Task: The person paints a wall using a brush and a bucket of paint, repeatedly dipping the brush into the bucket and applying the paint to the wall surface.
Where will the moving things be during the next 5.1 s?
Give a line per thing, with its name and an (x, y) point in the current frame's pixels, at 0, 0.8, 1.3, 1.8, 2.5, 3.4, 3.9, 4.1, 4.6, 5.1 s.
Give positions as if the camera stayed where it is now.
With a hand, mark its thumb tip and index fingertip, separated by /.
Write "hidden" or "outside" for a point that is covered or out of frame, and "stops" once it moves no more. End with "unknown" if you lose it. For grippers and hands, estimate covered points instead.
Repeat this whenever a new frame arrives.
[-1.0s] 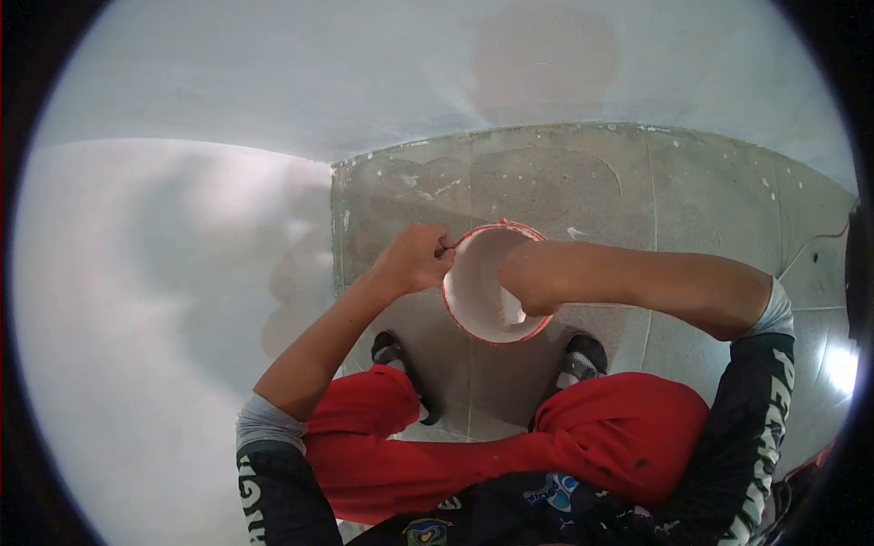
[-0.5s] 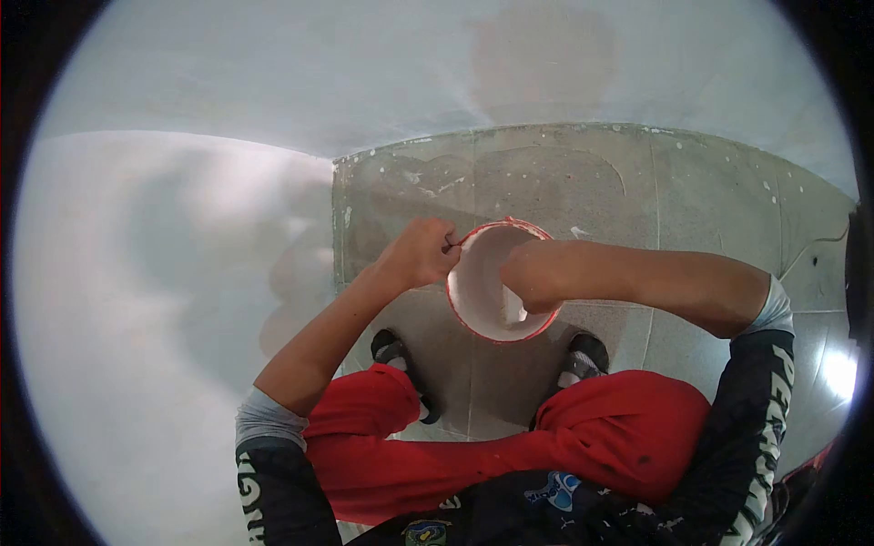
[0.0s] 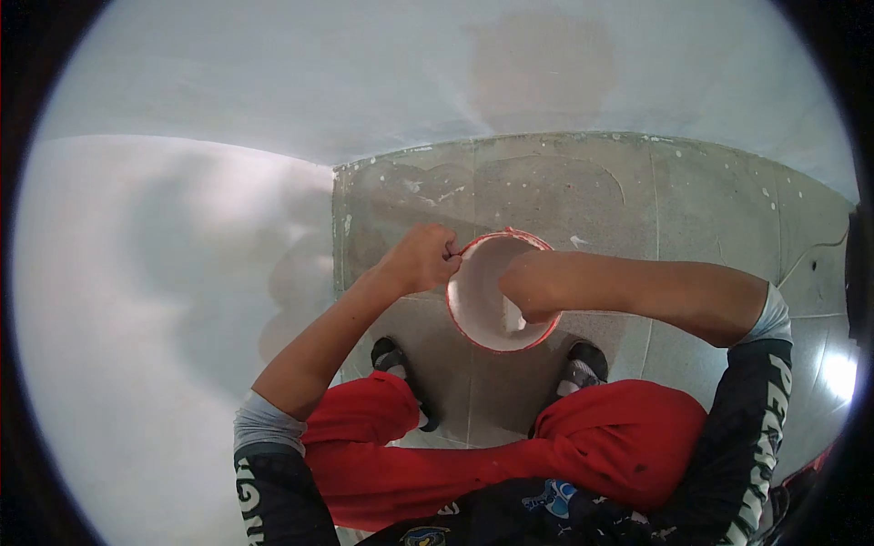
white paintbrush: (512, 313) (508, 303) (508, 304) (510, 305) (512, 307) (507, 308) (511, 315) (514, 316) (501, 295) (490, 270)
left hand: (456, 256)/(447, 253) (458, 258)/(448, 255) (462, 262)/(450, 257) (472, 272)/(464, 251) (471, 268)/(467, 242) (424, 229)/(424, 225) (478, 250)/(465, 239) (476, 245)/(466, 236) (435, 274)/(422, 267) (448, 282)/(445, 278)
right hand: (541, 302)/(537, 300) (538, 296)/(532, 296) (538, 299)/(534, 297) (545, 301)/(539, 302) (544, 303)/(542, 298) (539, 303)/(534, 302) (539, 312)/(534, 306) (543, 316)/(536, 307) (528, 309)/(527, 306) (511, 288)/(513, 286)

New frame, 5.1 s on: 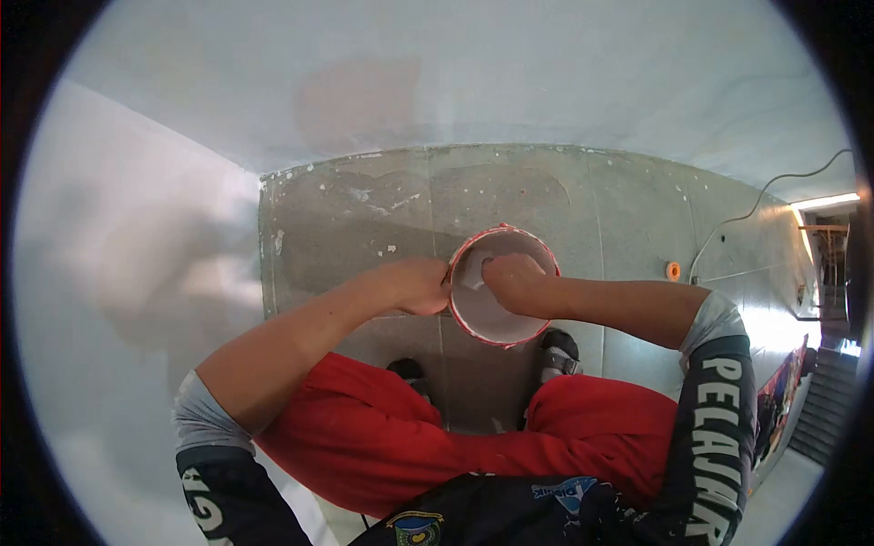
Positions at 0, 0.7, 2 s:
red-rimmed paint bucket: (504, 287) (506, 287) (546, 289)
white paintbrush: (477, 270) (487, 281) (584, 292)
left hand: (450, 283)/(436, 282) (453, 298)/(434, 301) (460, 294)/(448, 277)
right hand: (503, 284)/(501, 283) (520, 290)/(521, 290) (613, 285)/(611, 301)

